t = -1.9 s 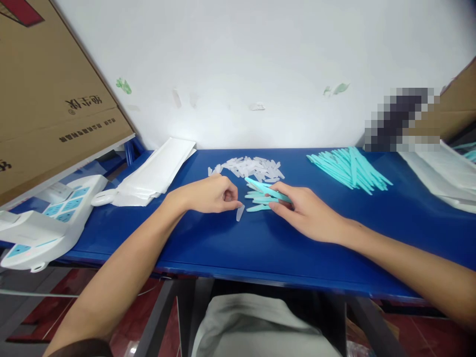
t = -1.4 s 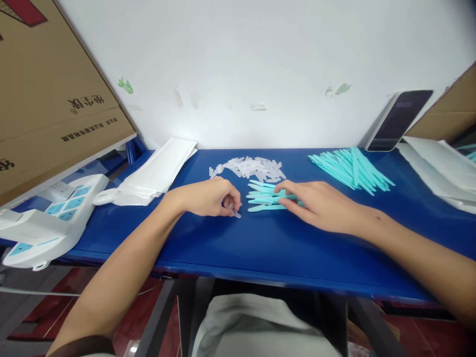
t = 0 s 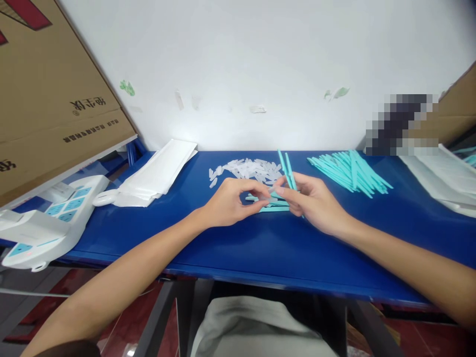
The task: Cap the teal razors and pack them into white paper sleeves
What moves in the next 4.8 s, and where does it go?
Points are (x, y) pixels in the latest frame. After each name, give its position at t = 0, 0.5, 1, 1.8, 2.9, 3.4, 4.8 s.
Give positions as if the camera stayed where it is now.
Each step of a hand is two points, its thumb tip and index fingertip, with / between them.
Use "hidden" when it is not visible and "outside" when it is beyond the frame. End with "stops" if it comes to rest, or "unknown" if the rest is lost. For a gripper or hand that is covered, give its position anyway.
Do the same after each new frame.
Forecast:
bunch of teal razors: (287, 176) (278, 182) (285, 184) (271, 198) (278, 195) (282, 199) (278, 203)
clear plastic razor cap: (266, 201) (278, 205) (268, 213) (253, 215) hidden hidden hidden
left hand: (269, 203)/(270, 201) (269, 211)/(280, 212) (264, 214)/(269, 220) (253, 220)/(245, 216) (264, 204)/(267, 203) (273, 198)/(274, 199) (187, 164)/(174, 149)
right hand: (274, 188)/(278, 190) (272, 197)/(284, 200) (285, 172)/(279, 191) (284, 210)/(269, 208) (270, 209)/(277, 220) (265, 216)/(257, 213) (288, 214)/(277, 205)

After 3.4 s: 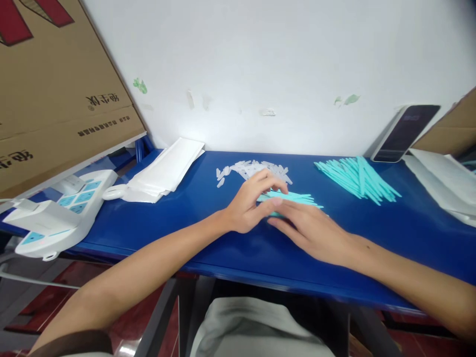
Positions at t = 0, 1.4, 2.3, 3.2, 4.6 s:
bunch of teal razors: (292, 200) (284, 205) (342, 163) (342, 166) (318, 201)
white paper sleeve: (169, 167) (163, 167) (173, 154) (255, 195) (228, 202)
left hand: (285, 198)/(284, 201) (194, 162)/(182, 147) (194, 155)/(180, 134) (257, 223)/(271, 194) (372, 148)/(402, 149)
right hand: (273, 217)/(264, 214) (295, 216)/(284, 207) (310, 166)/(320, 184) (302, 174)/(318, 187) (293, 192)/(305, 194)

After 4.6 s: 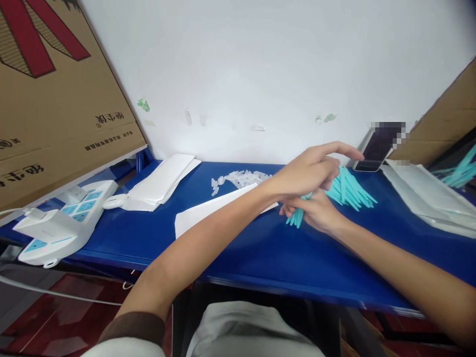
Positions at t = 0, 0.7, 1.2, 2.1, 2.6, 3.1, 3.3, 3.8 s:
bunch of teal razors: (300, 208) (303, 201) (306, 195) (308, 182) (261, 215) (273, 184) (268, 182) (272, 169)
white paper sleeve: (219, 210) (219, 210) (219, 210) (221, 192) (188, 175) (196, 206) (215, 214) (229, 205)
left hand: (339, 162)/(364, 163) (367, 170)/(352, 192) (353, 148)/(353, 162) (243, 189)/(237, 155) (186, 158)/(193, 155) (195, 197)/(201, 178) (218, 206)/(224, 185) (216, 204)/(225, 183)
right hand: (278, 200)/(290, 202) (275, 194)/(292, 204) (280, 191)/(290, 207) (282, 183)/(299, 195) (269, 217)/(273, 222) (288, 190)/(276, 191) (280, 185)/(274, 186) (261, 143)/(282, 144)

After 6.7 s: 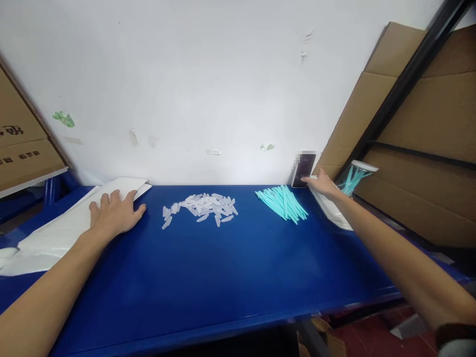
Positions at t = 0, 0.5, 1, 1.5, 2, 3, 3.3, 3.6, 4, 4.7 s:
left hand: (145, 203)/(134, 194) (155, 207)/(147, 196) (145, 206)/(134, 197) (162, 202)/(160, 191) (167, 206)/(168, 198) (169, 209)/(171, 202) (171, 210)/(172, 203) (171, 210)/(172, 203) (171, 208)/(172, 201) (175, 208)/(179, 206)
right hand: (300, 178)/(311, 168) (285, 172)/(301, 167) (292, 179)/(296, 180) (277, 198)/(291, 191) (269, 197)/(274, 191) (284, 183)/(297, 175) (284, 181)/(299, 174) (292, 177)/(301, 169) (288, 185)/(291, 185) (262, 211)/(262, 206)

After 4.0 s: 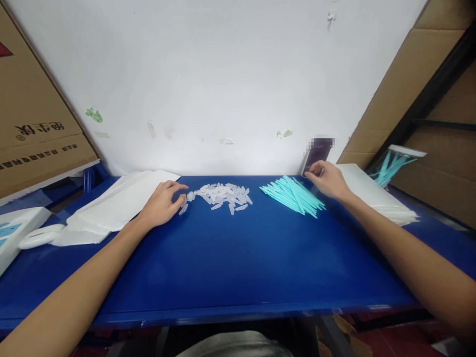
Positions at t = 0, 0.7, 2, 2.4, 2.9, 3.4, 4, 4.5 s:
bunch of teal razors: hidden (280, 191) (275, 200) (264, 220) (268, 229) (269, 229) (263, 230) (265, 228)
left hand: (187, 194)/(188, 189) (190, 195)/(195, 193) (191, 198)/(197, 196) (214, 210)/(221, 205) (233, 230)/(240, 220) (222, 216)/(230, 213) (231, 231)/(234, 231) (243, 251)/(250, 233)
right hand: (307, 173)/(311, 173) (278, 200)/(278, 195) (276, 206)/(267, 199) (269, 228)/(256, 221) (274, 211)/(279, 208) (271, 212)/(268, 207) (262, 236)/(259, 221) (259, 226)/(260, 217)

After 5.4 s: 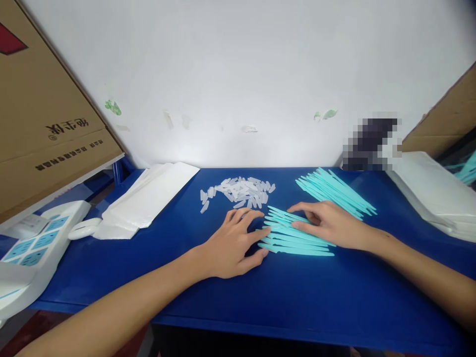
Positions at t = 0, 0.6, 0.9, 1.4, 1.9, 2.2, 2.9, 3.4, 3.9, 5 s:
bunch of teal razors: (295, 234) (290, 233) (290, 232) (292, 232) (290, 234) (290, 239) (291, 247) stops
left hand: (267, 252)/(272, 232) (258, 231)/(266, 224) (265, 213)/(269, 212) (268, 230)/(275, 218) (263, 230)/(266, 225) (262, 234)/(266, 230) (266, 238)/(266, 234) (275, 248)/(280, 228) (272, 240)/(273, 225) (258, 239)/(226, 231)
right hand: (291, 223)/(286, 212) (290, 228)/(286, 211) (289, 223)/(285, 212) (290, 218)/(285, 210) (290, 221)/(286, 211) (290, 226)/(286, 214) (289, 228)/(282, 215) (289, 223)/(285, 218) (295, 213)/(289, 211) (296, 233)/(282, 228)

